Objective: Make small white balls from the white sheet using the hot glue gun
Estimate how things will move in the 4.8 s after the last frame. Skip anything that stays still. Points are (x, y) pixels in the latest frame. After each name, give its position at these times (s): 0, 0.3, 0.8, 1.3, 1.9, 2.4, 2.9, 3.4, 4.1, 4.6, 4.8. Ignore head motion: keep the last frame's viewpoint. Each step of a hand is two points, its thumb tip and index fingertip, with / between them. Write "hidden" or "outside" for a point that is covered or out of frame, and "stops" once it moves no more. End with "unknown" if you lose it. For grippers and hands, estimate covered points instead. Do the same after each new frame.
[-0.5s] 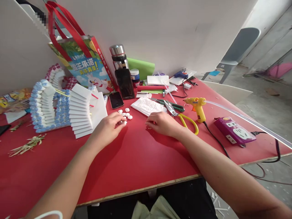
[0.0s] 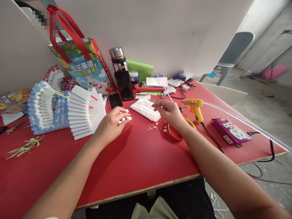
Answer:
white tissue sheet: (146, 109) (146, 109) (146, 109) (146, 109) (144, 108) (150, 117) (145, 125) (148, 124) (167, 99) (155, 110) (149, 126)
left hand: (130, 119)/(132, 117) (152, 124)/(154, 126) (155, 130)/(158, 129) (140, 117)/(144, 113) (139, 117)/(142, 113) (134, 111)/(142, 110) (139, 116)/(139, 116) (139, 116)/(138, 118) (154, 130)/(153, 133) (141, 114)/(146, 115) (144, 117)/(143, 119)
right hand: (157, 110)/(152, 108) (154, 112)/(150, 110) (156, 110)/(152, 106) (153, 114)/(148, 111) (154, 112)/(153, 114) (161, 106)/(164, 108) (157, 103)/(155, 111) (146, 130)/(148, 125) (163, 98)/(165, 99) (154, 107)/(155, 108) (145, 121)/(147, 122)

